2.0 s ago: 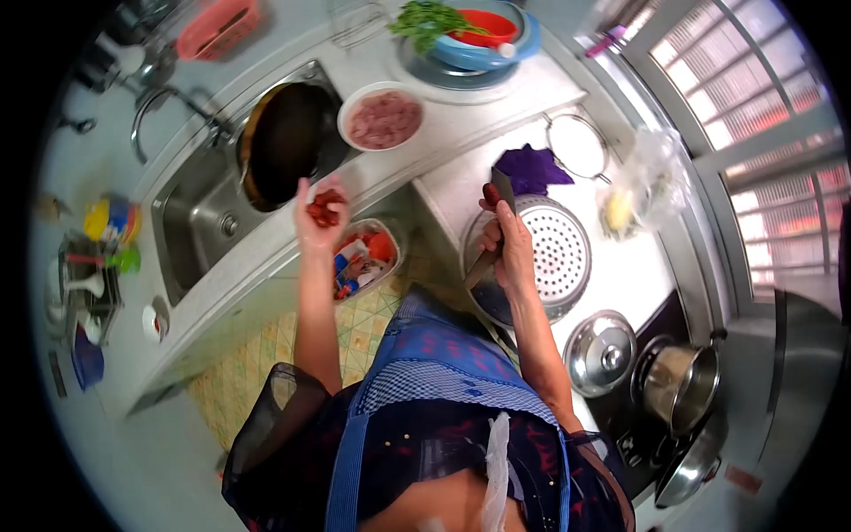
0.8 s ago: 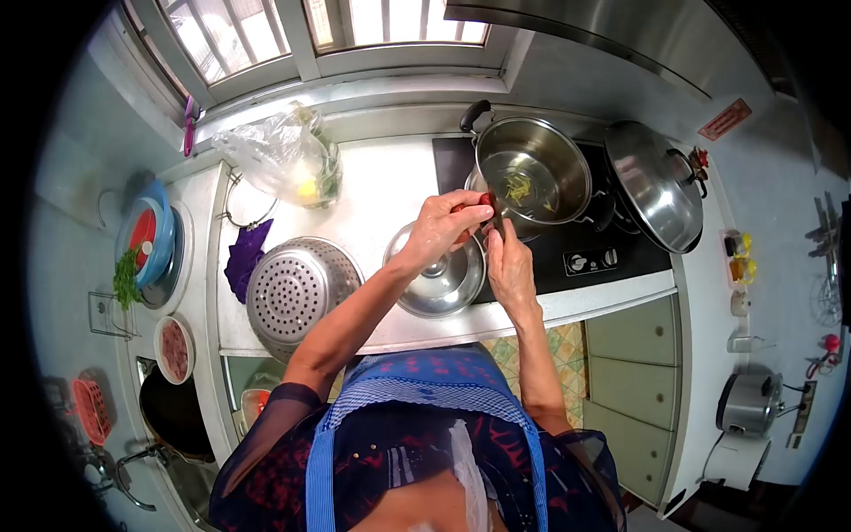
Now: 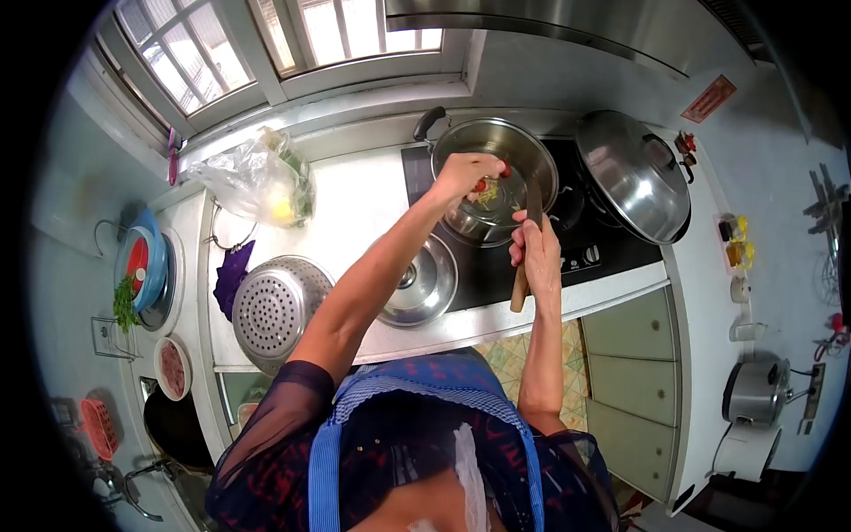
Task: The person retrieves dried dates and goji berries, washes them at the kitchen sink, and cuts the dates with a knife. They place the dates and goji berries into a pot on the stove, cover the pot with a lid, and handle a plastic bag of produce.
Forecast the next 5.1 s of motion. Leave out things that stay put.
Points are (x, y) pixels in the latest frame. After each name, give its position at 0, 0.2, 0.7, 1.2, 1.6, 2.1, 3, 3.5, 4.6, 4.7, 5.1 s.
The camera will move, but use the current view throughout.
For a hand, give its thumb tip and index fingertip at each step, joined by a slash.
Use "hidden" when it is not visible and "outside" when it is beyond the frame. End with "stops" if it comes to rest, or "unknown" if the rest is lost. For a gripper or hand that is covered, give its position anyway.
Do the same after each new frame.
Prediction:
handful of dried red dates: (480, 184) (464, 183) (473, 190) (479, 199) (490, 206) (494, 192) (485, 194) (476, 198) (493, 167) (494, 178) (482, 176)
small wooden-handled knife: (529, 239) (523, 241) (509, 225) (508, 205) (515, 205) (514, 199) (528, 199) (532, 199) (533, 216) (540, 215) (540, 207)
left hand: (498, 167)/(499, 171) (465, 148)/(483, 165) (464, 164)/(484, 166) (482, 169)/(492, 178) (498, 177)/(507, 180) (501, 182)/(504, 177) (495, 177)/(514, 160) (494, 175)/(498, 178) (509, 165)/(507, 156) (510, 159)/(507, 155) (482, 142)/(499, 160)
right hand: (531, 220)/(516, 222) (523, 221)/(510, 223) (496, 187)/(498, 179) (511, 209)/(506, 199) (507, 205)/(509, 202) (511, 192)/(512, 187) (512, 179)/(512, 180) (511, 168)/(507, 166) (528, 181)/(524, 167) (535, 181)/(530, 169) (537, 181)/(534, 158)

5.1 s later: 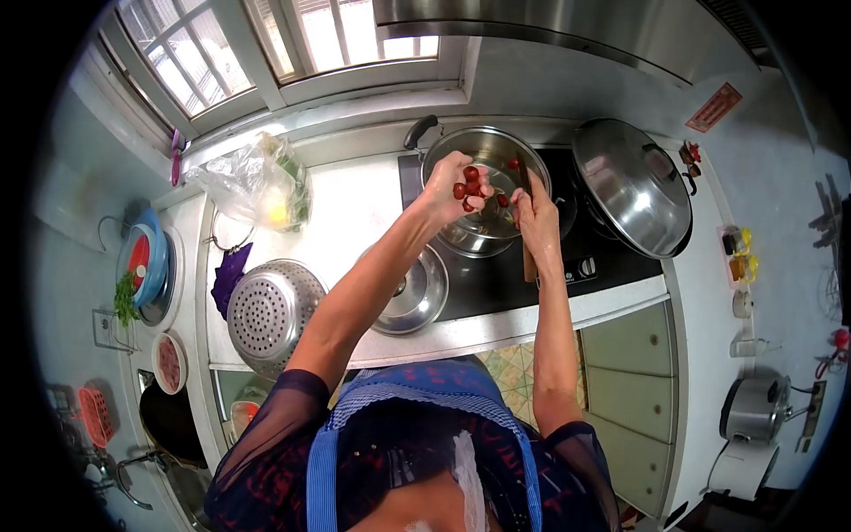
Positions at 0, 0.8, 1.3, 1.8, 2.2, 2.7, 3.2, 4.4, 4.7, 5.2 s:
handful of dried red dates: (468, 186) (485, 194) (487, 189) (470, 184) (476, 188) (482, 198) (489, 199) (491, 195) (498, 195) (475, 189)
small wooden-handled knife: (528, 219) (510, 199) (509, 214) (533, 233) (519, 219) (517, 201) (536, 238) (514, 201) (537, 238) (527, 242)
left hand: (468, 152)/(485, 171) (486, 157)/(509, 172) (487, 162)/(502, 177) (474, 151)/(483, 167) (489, 158)/(500, 165) (503, 174)/(510, 172) (501, 156)/(494, 162) (498, 175)/(505, 179) (502, 180)/(497, 173) (473, 169)/(481, 173)
right hand: (525, 192)/(523, 169) (506, 201)/(511, 203) (501, 187)/(500, 187) (527, 196)/(518, 198) (517, 200)/(509, 202) (513, 198)/(515, 204) (530, 203)/(522, 212) (510, 206)/(512, 206) (526, 211)/(520, 227) (524, 212)/(515, 222)

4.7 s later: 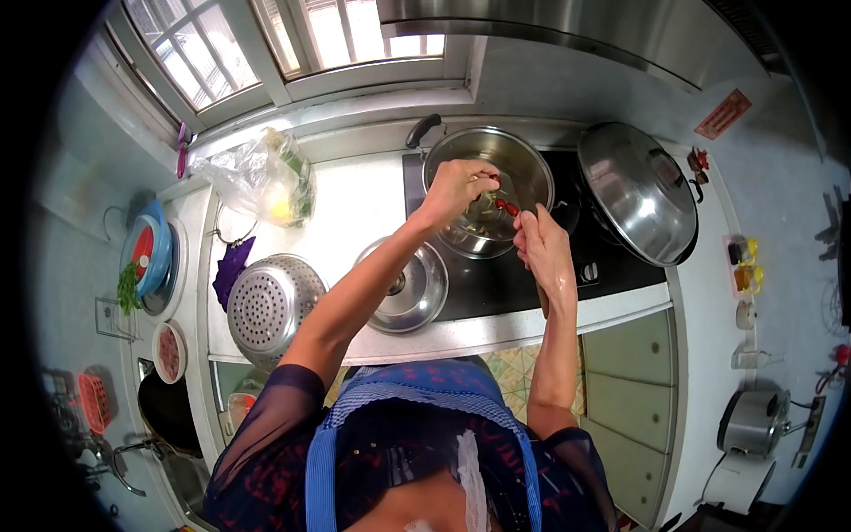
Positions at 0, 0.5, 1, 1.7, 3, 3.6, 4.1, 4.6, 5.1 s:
handful of dried red dates: (497, 197) (474, 190) (482, 196) (498, 192) (499, 190) (498, 195) (480, 195) stops
small wooden-handled knife: (535, 242) (525, 246) (516, 217) (514, 208) (514, 229) (509, 224) (567, 241) (512, 271) (498, 269)
left hand: (501, 182)/(497, 175) (473, 170)/(482, 174) (486, 178)/(499, 180) (497, 188)/(503, 186) (496, 191)/(501, 178) (497, 198)/(498, 191) (478, 132)/(481, 128) (472, 224)/(483, 228) (477, 237)/(487, 239)
right hand: (524, 214)/(518, 230) (523, 215)/(513, 224) (514, 215)/(506, 222) (510, 210)/(512, 211) (514, 218)/(506, 226) (503, 207)/(502, 212) (569, 213)/(559, 219) (509, 260)/(499, 264) (494, 275)/(489, 277)

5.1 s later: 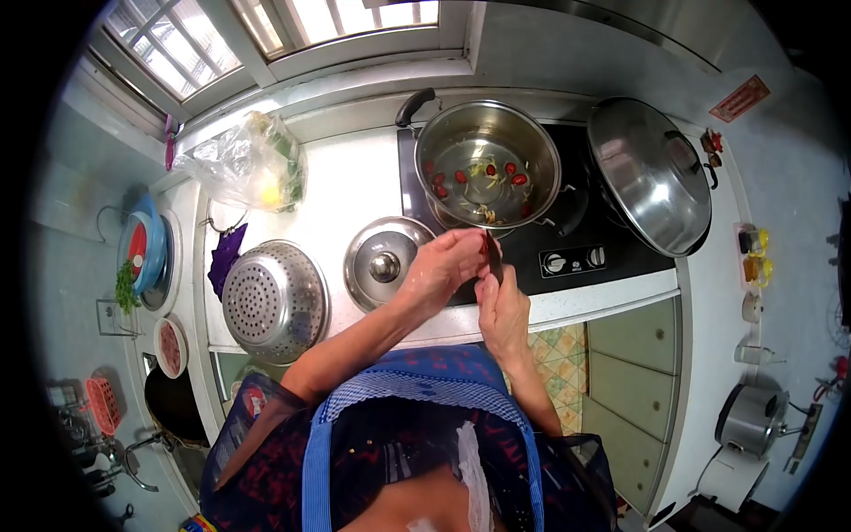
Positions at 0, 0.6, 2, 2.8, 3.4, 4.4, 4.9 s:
small wooden-handled knife: (496, 267) (502, 287) (484, 302) (469, 305) (456, 303) (495, 315) (495, 315)
steel pot lid with knob: (391, 266) (391, 266) (393, 264) (392, 255) (373, 251) (477, 99) (516, 160)
left hand: (472, 233)/(484, 233) (487, 268)/(493, 263) (389, 280)/(385, 247) (388, 281)/(384, 246) (363, 276)/(358, 244) (429, 79)/(451, 86) (503, 150)/(503, 123)
right hand: (491, 275)/(486, 275) (494, 295)/(488, 292) (486, 311)/(485, 311) (474, 318)/(475, 316) (460, 314)/(465, 313) (498, 329)/(501, 329) (499, 329)/(503, 328)

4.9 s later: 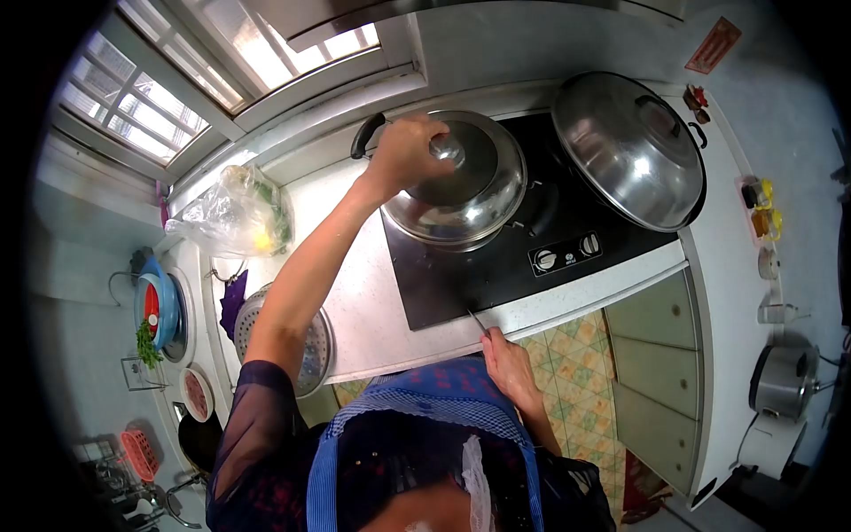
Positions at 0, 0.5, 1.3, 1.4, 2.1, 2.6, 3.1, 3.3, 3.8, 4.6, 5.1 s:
small wooden-handled knife: (480, 326) (485, 332) (312, 441) (302, 471) (241, 525) (202, 479) (215, 519) (226, 518) (149, 528) hidden hidden
steel pot lid with knob: (453, 173) (448, 174) (360, 274) (360, 274) hidden hidden hidden hidden hidden hidden hidden
left hand: (447, 163)/(444, 135) (450, 162)/(447, 132) (292, 439)/(293, 430) (280, 472)/(281, 465) outside outside outside outside (217, 502)/(219, 500) (259, 523)/(255, 517) outside
right hand: (485, 340)/(492, 338) (488, 344)/(491, 342) (291, 428)/(305, 438) (282, 463)/(297, 468) (246, 527)/(249, 524) (204, 482)/(203, 477) (209, 519)/(212, 523) (228, 524)/(230, 521) (145, 526)/(147, 528) unknown

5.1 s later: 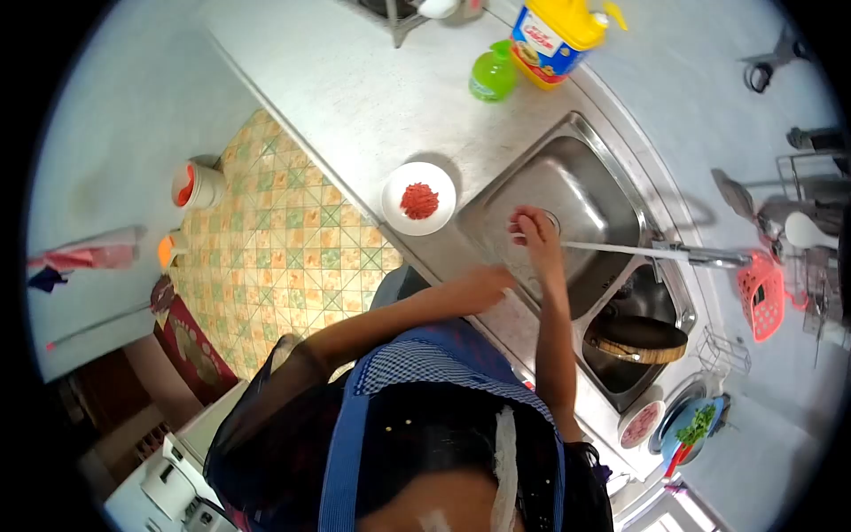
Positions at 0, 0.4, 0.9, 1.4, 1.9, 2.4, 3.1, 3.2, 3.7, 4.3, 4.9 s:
small white bowl of goji berries: (419, 198) (420, 199) (469, 220) (552, 249) (576, 252) (618, 253) (605, 272) (599, 271) (589, 260) (576, 257) (577, 252)
left hand: (499, 299)/(508, 282) (397, 208)/(397, 204) (439, 227)/(449, 207) (527, 255)/(537, 237) (551, 260)/(557, 247) (600, 259)/(610, 249) (594, 273)/(596, 255) (586, 271)/(589, 252) (572, 261)/(578, 243) (560, 255)/(564, 240) (557, 252)/(561, 234)
right hand: (527, 219)/(519, 214) (655, 283)/(662, 283) (652, 260)/(656, 260) (652, 260)/(654, 259) (653, 263)/(653, 266) (649, 263)/(652, 260) (596, 288)/(601, 264) (603, 283)/(613, 258) (582, 263)/(585, 244) (574, 263)/(583, 241) (595, 258)/(600, 247)

